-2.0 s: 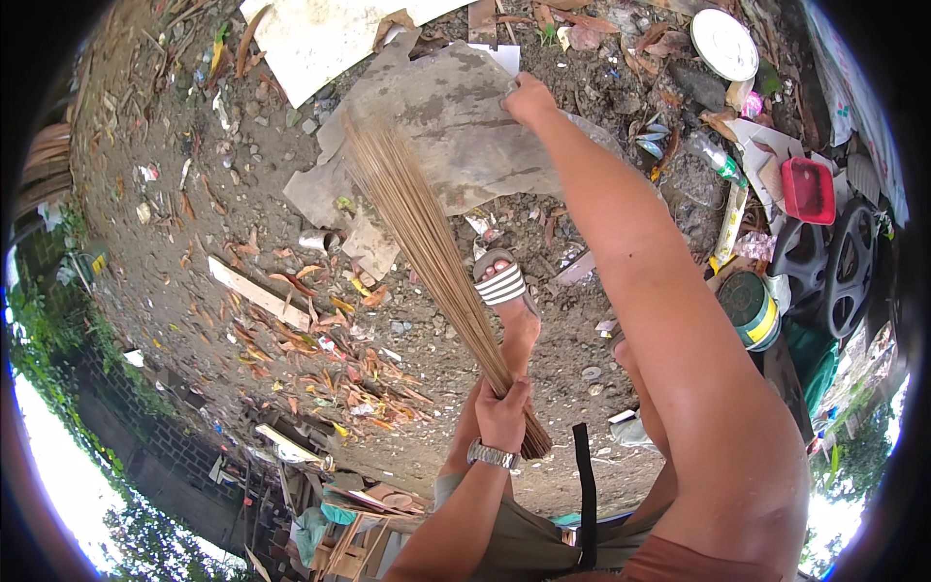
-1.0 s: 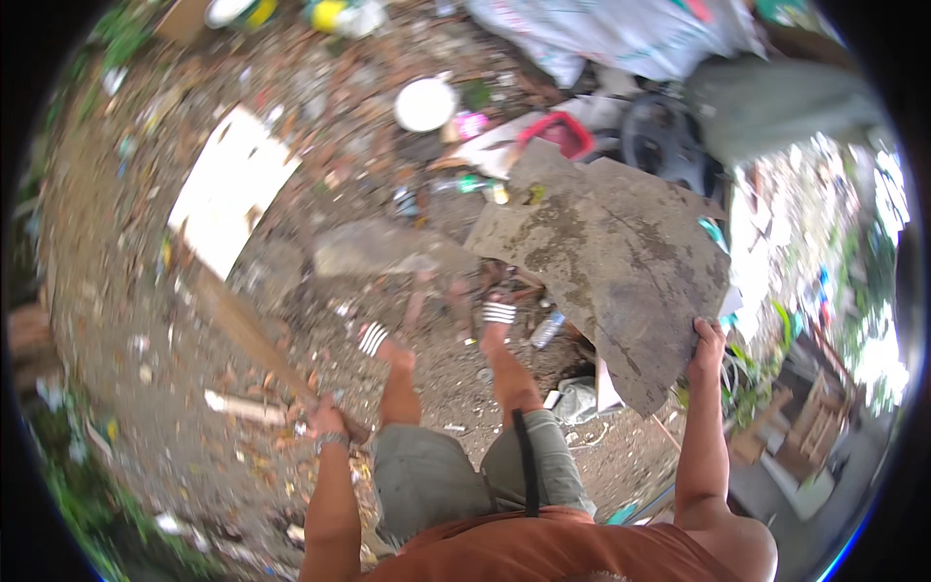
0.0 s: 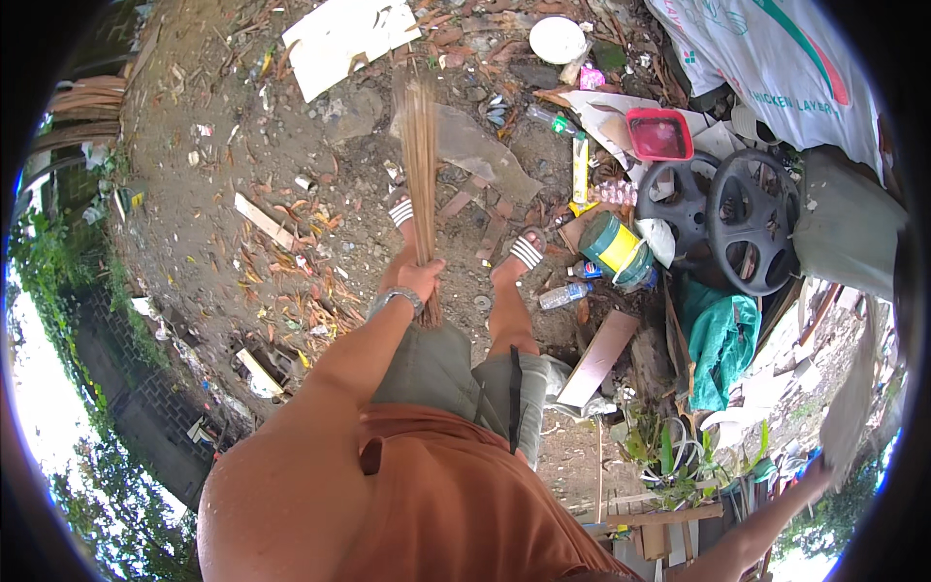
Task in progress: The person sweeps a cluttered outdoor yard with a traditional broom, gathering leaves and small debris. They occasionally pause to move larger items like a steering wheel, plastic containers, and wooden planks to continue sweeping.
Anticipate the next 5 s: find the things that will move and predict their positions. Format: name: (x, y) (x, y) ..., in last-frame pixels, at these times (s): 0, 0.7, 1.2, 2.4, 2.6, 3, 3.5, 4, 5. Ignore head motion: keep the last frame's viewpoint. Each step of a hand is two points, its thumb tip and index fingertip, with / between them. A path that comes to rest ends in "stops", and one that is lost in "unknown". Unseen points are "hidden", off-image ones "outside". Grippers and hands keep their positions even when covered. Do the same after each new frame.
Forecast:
stick broom: (420, 189) (331, 235) (301, 246) (301, 244) (300, 242) (298, 244) (300, 243) (322, 238) (238, 224)
narrow gray board: (473, 148) (473, 148) (460, 138) (481, 124) (474, 125) (477, 123) (475, 132) (517, 153) (783, 322)
left hand: (442, 262)/(437, 266) (347, 274)/(353, 281) (308, 280)/(324, 285) (314, 281)/(328, 286) (314, 280)/(327, 283) (313, 280)/(328, 285) (315, 280)/(328, 284) (338, 280)/(344, 284) (268, 252)/(274, 255)
right hand: (824, 435)/(822, 434) (463, 171)/(467, 174) (405, 113)/(401, 110) (412, 118)/(415, 118) (403, 117)/(405, 117) (405, 114)/(405, 115) (405, 122)/(406, 123) (455, 98)/(453, 98) (802, 472)/(809, 470)

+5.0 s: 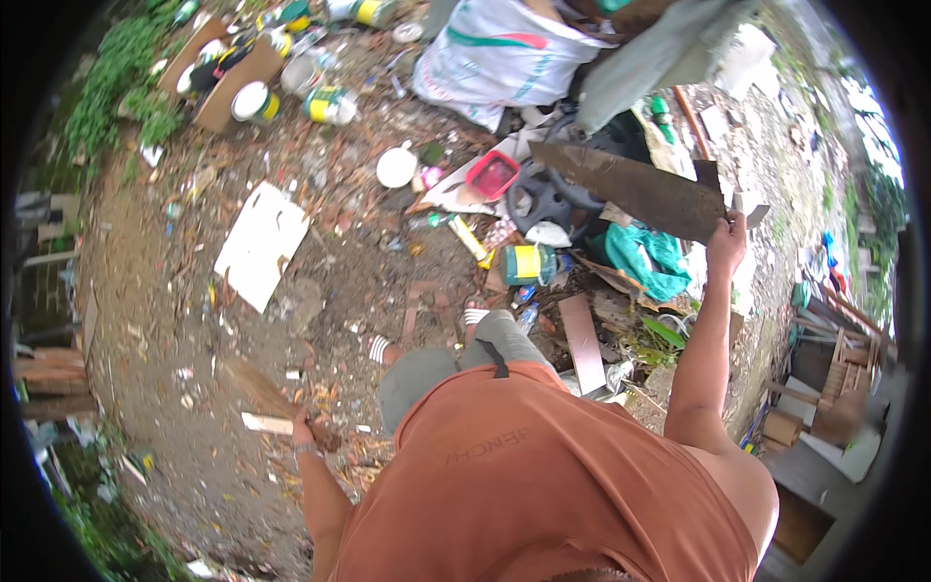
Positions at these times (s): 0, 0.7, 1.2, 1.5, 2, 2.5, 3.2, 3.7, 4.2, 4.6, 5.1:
stick broom: (271, 399) (328, 451) (356, 473) (362, 470) (271, 444) (312, 460) (316, 430) (276, 432) (267, 399) (305, 383) (338, 383)
narrow gray board: (637, 189) (761, 145) hidden hidden hidden hidden hidden hidden hidden hidden hidden
white rectangular sheet: (262, 244) (262, 244) (262, 244) (262, 244) (262, 244) (262, 244) (244, 239) (254, 198) (513, 174) (682, 195) (712, 154)
left hand: (303, 409)/(308, 411) (359, 460)/(367, 465) (397, 482)/(401, 485) (396, 478)/(402, 483) (307, 458)/(312, 464) (343, 477)/(347, 484) (341, 454)/(348, 462) (319, 464)/(321, 470) (307, 436)/(310, 440) (341, 436)/(339, 439) (375, 435)/(372, 447)
right hand: (722, 222)/(727, 215) (808, 182)/(814, 176) (551, 278)/(558, 280) (555, 254)/(567, 258) (440, 220)/(448, 221) (310, 239)/(314, 244) (272, 232)/(276, 230) (291, 172)/(294, 166) (572, 190)/(582, 178) (780, 234)/(777, 223) (742, 180)/(732, 176)

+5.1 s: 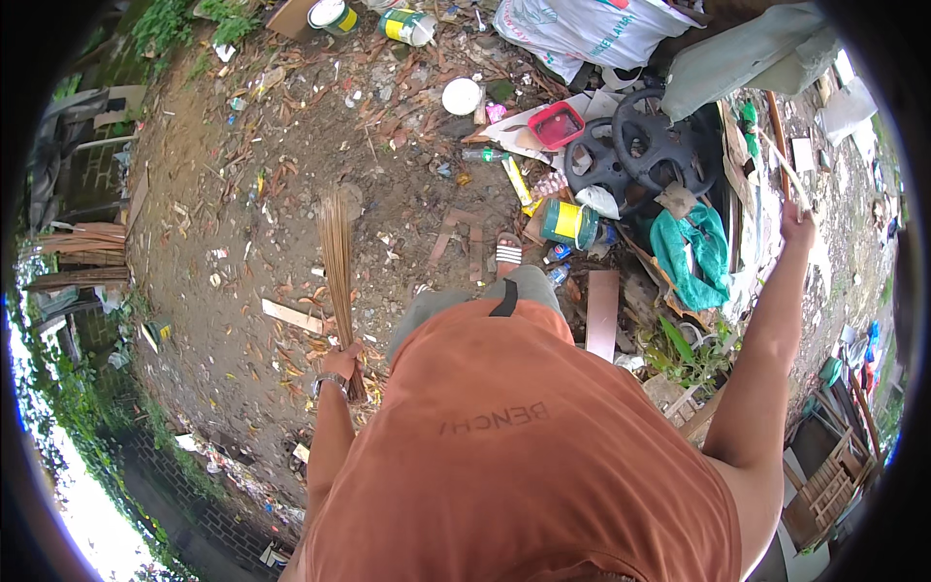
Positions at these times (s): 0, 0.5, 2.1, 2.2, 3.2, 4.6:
stick broom: (340, 284) (366, 207) (446, 254) (459, 261) (455, 292) (424, 277)
white rectangular sheet: (783, 172) (710, 154) hidden hidden hidden hidden
left hand: (360, 341)/(354, 352) (396, 253)/(418, 255) (394, 374)/(375, 357) (394, 373)/(375, 357) (392, 367)/(373, 349) (405, 374)/(382, 357)
right hand: (810, 217)/(801, 209) (410, 290)/(414, 268) (445, 305)/(461, 286) (447, 301)/(467, 286) (439, 328)/(460, 314) (457, 330)/(457, 306)

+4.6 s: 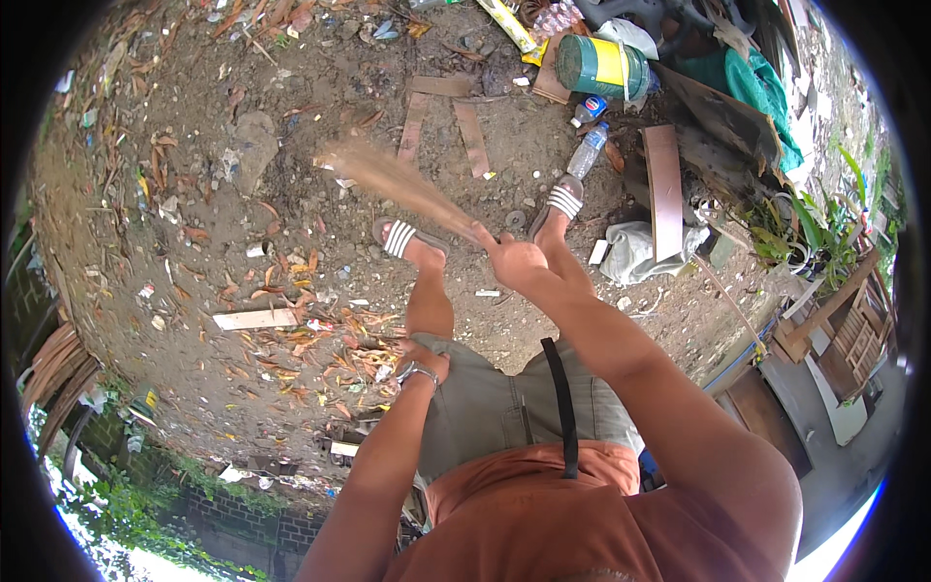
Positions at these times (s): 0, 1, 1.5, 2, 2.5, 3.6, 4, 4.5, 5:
stick broom: (415, 196) (457, 165) (456, 172) (446, 203) (320, 193) (297, 171) (310, 126) (240, 139) (192, 102)
left hand: (444, 358)/(397, 343) (438, 361)/(393, 349) (438, 359)/(394, 348) (434, 359)/(394, 349) (430, 356)/(393, 345) (416, 354)/(378, 341) (410, 343)/(373, 333) (377, 315)/(348, 310) (271, 285)/(229, 282)
right hand: (499, 262)/(486, 224) (475, 237)/(486, 201) (438, 244)/(464, 207) (446, 282)/(467, 249) (360, 290)/(370, 247) (406, 224)/(390, 178) (387, 187)/(373, 142) (327, 163)/(315, 135) (292, 104)/(277, 74)

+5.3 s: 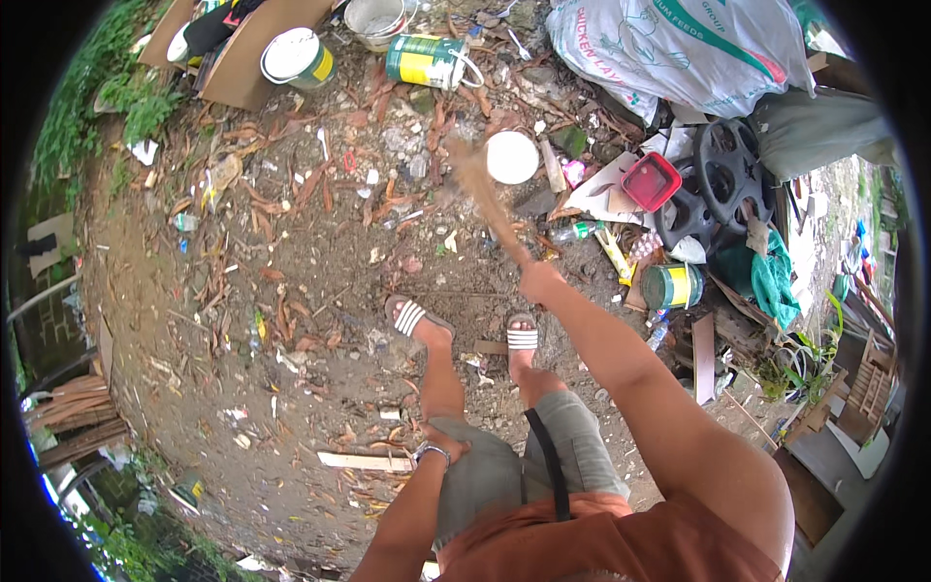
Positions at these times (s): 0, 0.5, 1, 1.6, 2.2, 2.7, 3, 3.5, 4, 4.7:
stick broom: (492, 208) (477, 206) (547, 167) (551, 193) (525, 178) (451, 167) (539, 187) (544, 191) (545, 119) (454, 87)
round white lid: (511, 157) (511, 157) (511, 157) (361, 199) (343, 219) (319, 24) outside outside hidden hidden
green and yellow paint can: (426, 61) (426, 61) (426, 61) (426, 61) (426, 61) (426, 61) (426, 61) (417, 59) outside outside
left hand: (469, 443)/(415, 416) (438, 434)/(394, 411) (401, 321)/(392, 319) (365, 188)/(363, 178) (327, 217)/(324, 205) (285, 14)/(287, 23) (411, 22)/(414, 10) (441, 60)/(443, 61) outside (355, 283)/(349, 299)
right hand: (527, 282)/(515, 246) (499, 271)/(506, 234) (569, 253)/(584, 217) (611, 265)/(609, 226) (582, 262)/(580, 220) (526, 250)/(521, 217) (586, 277)/(588, 242) (579, 289)/(590, 255) (583, 208)/(591, 175) (505, 152)/(504, 122)

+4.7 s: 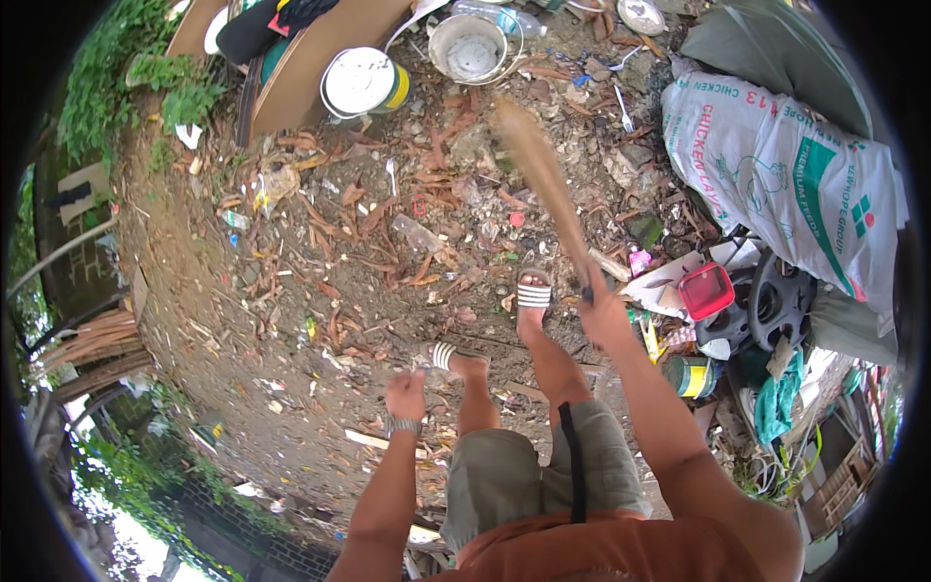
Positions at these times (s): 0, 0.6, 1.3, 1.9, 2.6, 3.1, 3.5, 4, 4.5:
stick broom: (550, 196) (505, 239) (410, 284) (418, 315) (369, 379) (419, 351) (581, 338) (622, 320) (578, 328)
left hand: (420, 372)/(412, 380) (490, 464)/(448, 444) (473, 459)/(437, 438) (464, 459)/(430, 437) stops
right hand: (582, 299)/(590, 257) (523, 339)/(534, 301) (448, 345)/(446, 308) (480, 374)/(468, 339) (446, 431)/(430, 403) (488, 411)/(476, 378) (579, 384)/(598, 352) (600, 375)/(620, 341) (570, 398)/(578, 363)

